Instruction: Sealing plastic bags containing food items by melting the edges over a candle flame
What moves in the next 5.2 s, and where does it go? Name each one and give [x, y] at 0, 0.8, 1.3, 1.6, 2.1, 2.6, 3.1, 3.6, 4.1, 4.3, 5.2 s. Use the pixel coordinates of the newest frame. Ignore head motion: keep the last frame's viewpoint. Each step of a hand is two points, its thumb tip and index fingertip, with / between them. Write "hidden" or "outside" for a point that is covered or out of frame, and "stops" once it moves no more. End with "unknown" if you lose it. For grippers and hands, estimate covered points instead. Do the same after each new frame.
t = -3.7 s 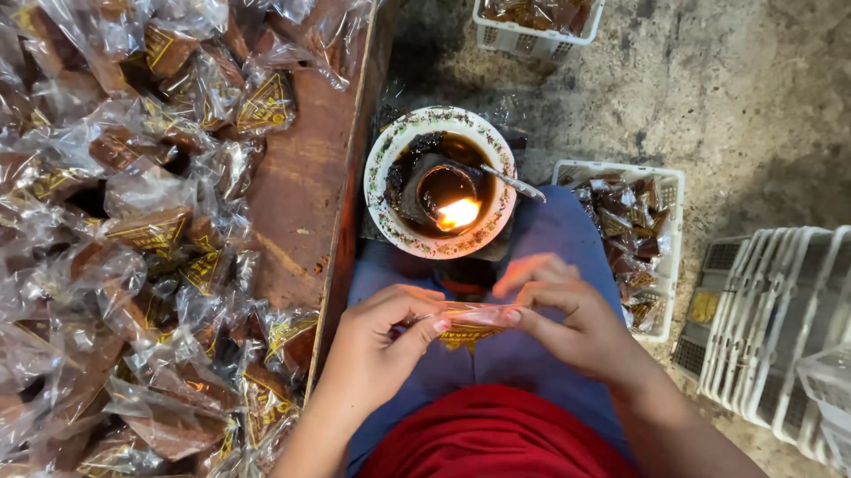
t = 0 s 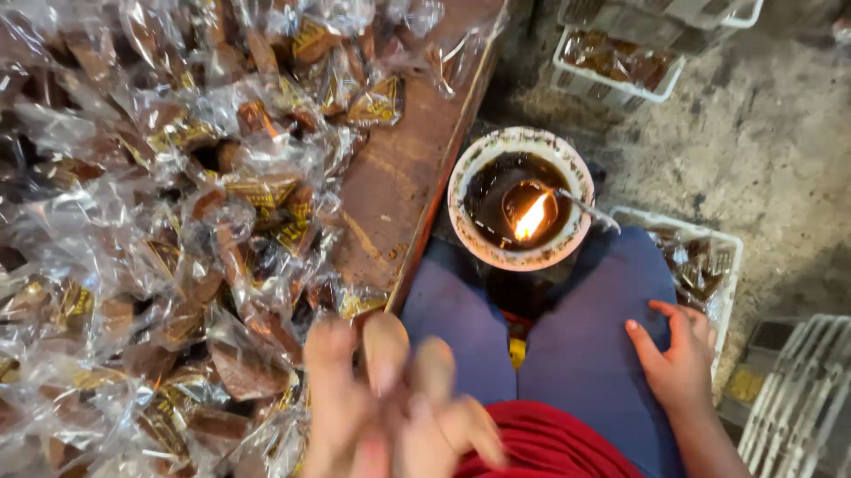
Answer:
brown triangular sweet in clear bag: hidden hidden hidden hidden [522, 325] [498, 344] [518, 312] [519, 281] [541, 320] [647, 336] hidden
brown triangular sweet in clear bag: hidden hidden [343, 296] [343, 296] [343, 296] [343, 296] [343, 296] [343, 296] [343, 296] [343, 296] [524, 353]
left hand: [377, 415]/[330, 312] [179, 298]/[138, 284] [236, 216]/[179, 193] [342, 344]/[325, 317] [538, 363]/[516, 295] [487, 306]/[491, 317] [524, 329]/[527, 302] [545, 310]/[536, 295] [514, 330]/[528, 289] [437, 330]/[450, 281] [490, 339]/[490, 343]
right hand: [633, 328]/[654, 307] [640, 319]/[659, 305] [641, 319]/[659, 307] [632, 323]/[641, 312] [549, 345]/[552, 321] [542, 345]/[543, 318] [546, 324]/[545, 327] [516, 256]/[524, 256] [564, 315]/[578, 305] [650, 329]/[648, 326] [573, 312]/[588, 289]

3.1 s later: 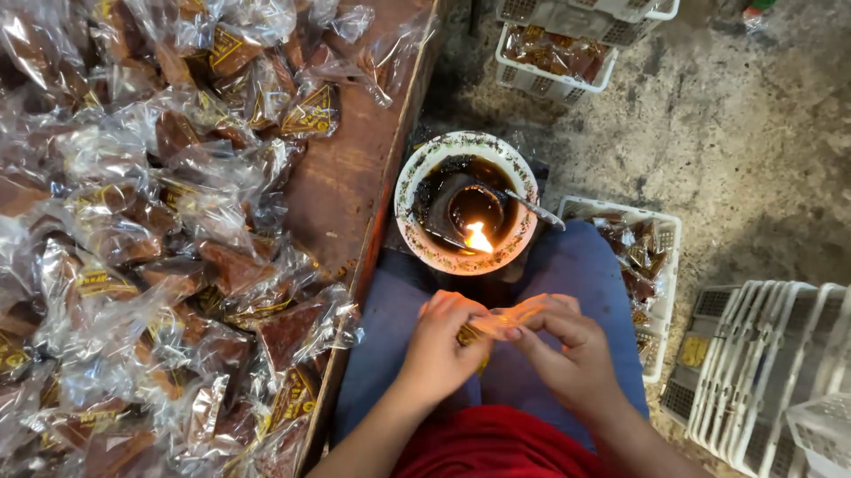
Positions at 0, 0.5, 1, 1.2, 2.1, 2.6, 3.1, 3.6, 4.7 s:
brown triangular sweet in clear bag: [479, 329] [479, 292] [503, 332] [606, 334] hidden hidden hidden hidden hidden
brown triangular sweet in clear bag: [293, 332] [293, 332] [293, 332] [293, 332] [489, 371] [510, 340] [476, 326] [485, 300] [669, 311]
left hand: [488, 344]/[487, 316] [507, 320]/[497, 302] [478, 347]/[487, 303] [399, 358]/[406, 306] [452, 363]/[453, 367] [450, 358]/[429, 336] [484, 338]/[489, 330] [447, 301]/[446, 284] [326, 289]/[310, 264]
right hand: [507, 340]/[507, 343] [473, 268]/[481, 266] [526, 323]/[538, 311] [608, 328]/[606, 323] [532, 326]/[544, 302] [526, 318]/[516, 328] [527, 356]/[520, 327] [490, 304]/[492, 274] [656, 340]/[683, 280]

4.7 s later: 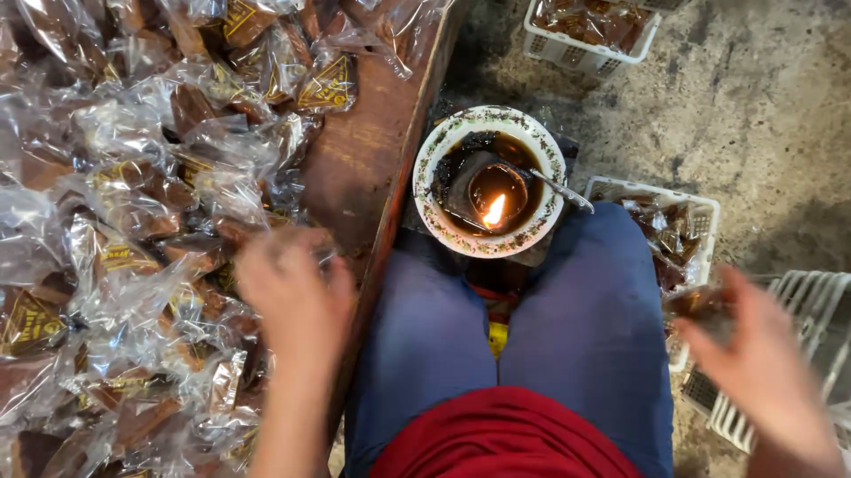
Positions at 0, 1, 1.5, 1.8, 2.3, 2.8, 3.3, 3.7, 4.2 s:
brown triangular sweet in clear bag: hidden [223, 258] [494, 357] [491, 368] [525, 342] [491, 307] [500, 311] [514, 350] [693, 285]
left hand: [343, 264]/[328, 238] [188, 264]/[207, 237] [479, 334]/[491, 329] [482, 341]/[483, 347] [528, 360]/[529, 322] [452, 311]/[469, 300] [507, 358]/[476, 296] [497, 372]/[516, 314] [323, 297]/[293, 262]
right hand: [682, 334]/[718, 272] [649, 312]/[660, 274] [577, 290]/[586, 266] [521, 379]/[532, 351] [564, 318]/[565, 339] [497, 327]/[489, 308] [506, 309]/[499, 287] [515, 337]/[510, 313] [694, 305]/[728, 270]

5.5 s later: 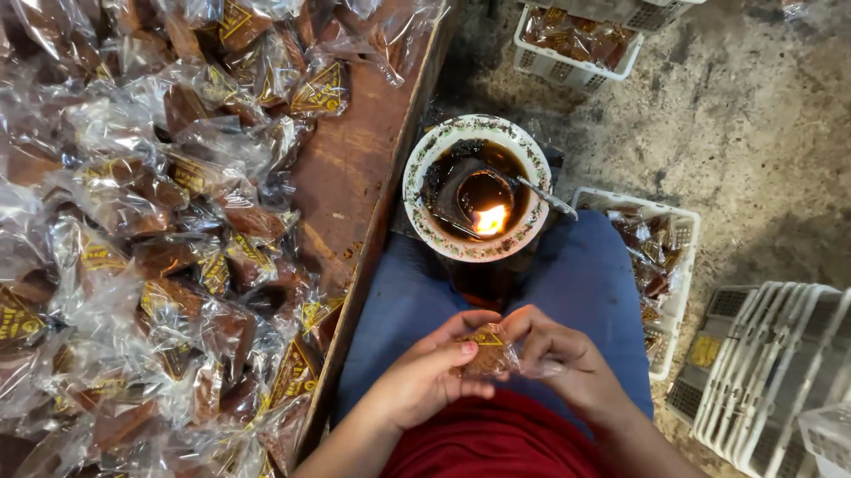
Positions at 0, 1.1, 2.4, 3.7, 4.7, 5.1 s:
brown triangular sweet in clear bag: [487, 352] [462, 334] [499, 344] [504, 281] hidden hidden
brown triangular sweet in clear bag: [319, 317] [319, 317] [319, 317] [319, 317] [322, 315] [464, 356]
left hand: [470, 346]/[493, 318] [435, 315]/[427, 286] [461, 312]/[470, 318] [501, 326]/[480, 288] [325, 336]/[298, 320] [435, 383]/[442, 324]
right hand: [526, 367]/[533, 377] [611, 294]/[602, 308] [611, 280]/[598, 283] [511, 281]/[507, 258] [734, 271]/[715, 289] [503, 374]/[501, 309]

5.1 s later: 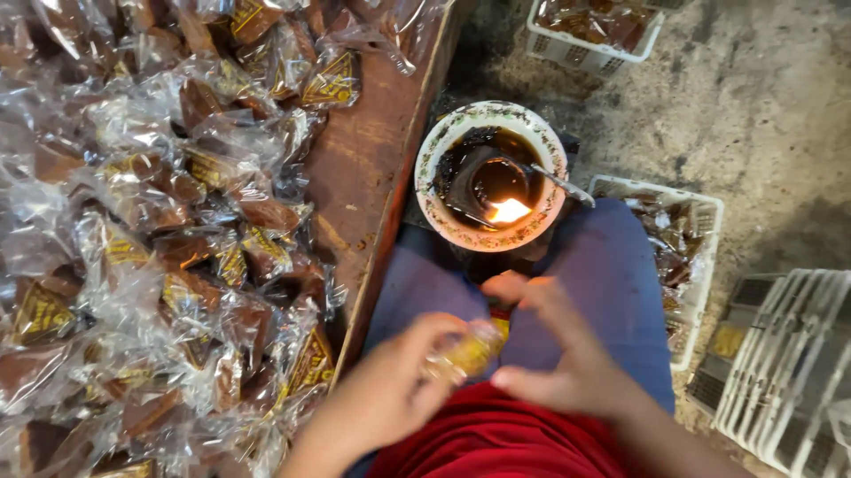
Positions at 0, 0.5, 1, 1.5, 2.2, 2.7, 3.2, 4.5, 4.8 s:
brown triangular sweet in clear bag: [465, 353] [462, 364] [490, 352] [502, 299] [488, 279] [486, 294] [675, 278] hidden hidden
brown triangular sweet in clear bag: [271, 214] [271, 214] [271, 214] [271, 214] [271, 214] [271, 214] hidden [459, 329] [510, 321]
left hand: [439, 381]/[444, 322] [452, 317]/[460, 320] [468, 341]/[465, 325] [483, 298]/[469, 266] [509, 308]/[491, 295] [467, 309]/[477, 244] [322, 247]/[304, 206] [440, 282]/[447, 303] [502, 339]/[507, 292]
right hand: [507, 371]/[503, 305] [462, 417]/[462, 348] [555, 318]/[543, 293] [545, 267]/[527, 269] [487, 254]/[488, 262] [492, 288]/[493, 268] [649, 298]/[680, 261] [521, 331]/[520, 342] [532, 311]/[540, 333]

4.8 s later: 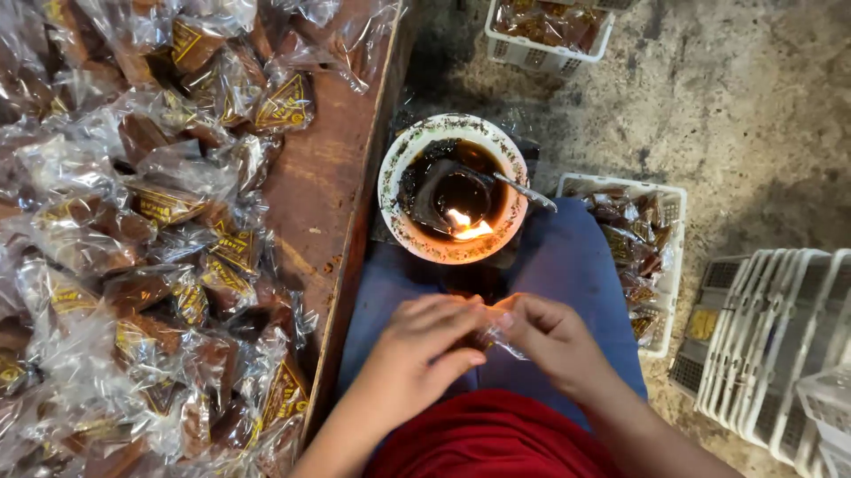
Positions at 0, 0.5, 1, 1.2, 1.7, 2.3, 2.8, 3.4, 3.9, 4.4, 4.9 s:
brown triangular sweet in clear bag: [481, 332] [501, 346] [504, 307] [491, 291] [501, 326] hidden hidden hidden hidden hidden hidden
brown triangular sweet in clear bag: [227, 283] [227, 283] [227, 283] [227, 283] [227, 283] [217, 270] [501, 320] [453, 373] [456, 315] [464, 290] [443, 285]
left hand: [475, 351]/[476, 303] [499, 354]/[497, 340] [410, 286]/[434, 280] [462, 327]/[485, 316] [451, 314]/[487, 294] [241, 280]/[203, 270] [453, 349]/[439, 293] [484, 390]/[463, 301] [480, 327]/[466, 323] [462, 304]/[466, 294] [429, 287]/[429, 279]
right hand: [505, 317]/[515, 340] [536, 293]/[535, 310] [488, 289]/[483, 292] [483, 260]/[479, 270] [523, 323]/[524, 325] [671, 298]/[641, 298] [480, 340]/[497, 315] [474, 360]/[477, 359] [479, 328]/[493, 280] [462, 251]/[475, 264] [454, 281]/[478, 294]

